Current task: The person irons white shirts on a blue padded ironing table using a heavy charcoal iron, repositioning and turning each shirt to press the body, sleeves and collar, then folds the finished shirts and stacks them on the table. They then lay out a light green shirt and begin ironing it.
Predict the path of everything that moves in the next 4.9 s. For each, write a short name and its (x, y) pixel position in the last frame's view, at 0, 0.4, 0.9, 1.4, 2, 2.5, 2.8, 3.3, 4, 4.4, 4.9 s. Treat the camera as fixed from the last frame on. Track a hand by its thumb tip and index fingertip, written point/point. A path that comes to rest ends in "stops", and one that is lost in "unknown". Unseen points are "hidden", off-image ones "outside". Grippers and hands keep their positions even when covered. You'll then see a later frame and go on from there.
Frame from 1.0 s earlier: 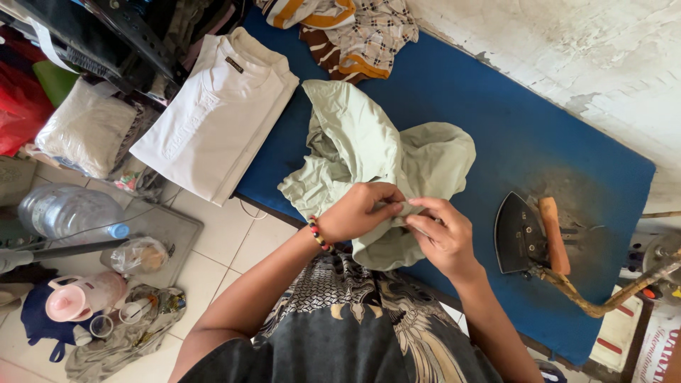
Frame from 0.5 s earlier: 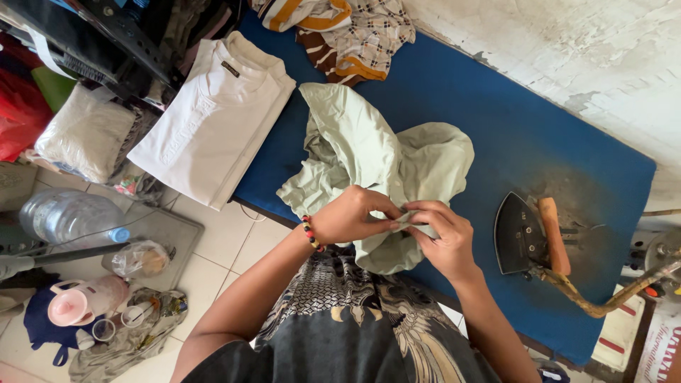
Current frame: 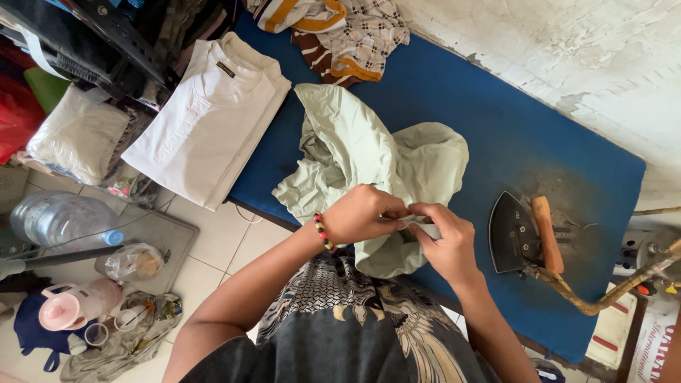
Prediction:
light green shirt: (369, 168) (366, 160) (377, 167) (377, 160) (383, 164) (376, 170) (376, 175) (382, 168) (383, 157) (383, 159) (389, 165)
left hand: (401, 224)/(402, 217) (410, 209)/(410, 199) (377, 192)/(369, 182) (405, 228)/(402, 211) (392, 214)/(389, 209) (362, 192)/(367, 194) (358, 222)/(344, 229) (373, 232)/(363, 214) (378, 199)/(376, 194) (372, 215)/(379, 209) (382, 197)/(381, 182)
right hand: (411, 223)/(416, 206) (416, 209)/(422, 197) (447, 203)/(457, 182) (468, 185)/(477, 166) (442, 188)/(449, 170) (436, 181)/(440, 187) (429, 201)/(429, 205) (429, 233)/(421, 220) (449, 224)/(450, 209) (452, 239)/(451, 224) (460, 211)/(460, 202)

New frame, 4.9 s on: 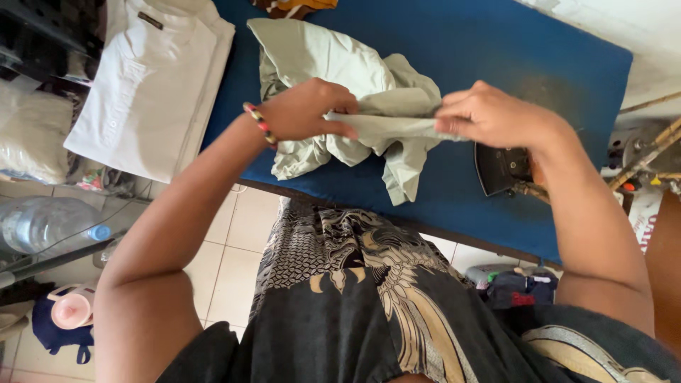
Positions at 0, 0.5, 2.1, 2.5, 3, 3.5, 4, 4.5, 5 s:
light green shirt: (356, 98) (360, 97) (355, 98) (361, 102) (383, 95) (398, 44) (374, 126) (372, 118) (372, 118)
black iron with wooden handle: (507, 162) (507, 162) (507, 162) (507, 162) (507, 162) (507, 162) (500, 156) (372, 178) (397, 170)
left hand: (353, 135)/(350, 119) (351, 144)/(336, 127) (310, 111)/(327, 89) (316, 132)/(324, 133) (335, 51)/(314, 33) (357, 93)/(363, 82) (327, 193)/(342, 170) (262, 176)/(259, 158) (297, 172)/(307, 160)
right hand: (439, 135)/(438, 125) (429, 148)/(433, 134) (441, 114)/(429, 117) (435, 143)/(440, 123) (449, 51)/(449, 26) (459, 38)/(453, 44) (509, 164)/(553, 140) (397, 194)/(387, 162) (417, 180)/(419, 160)

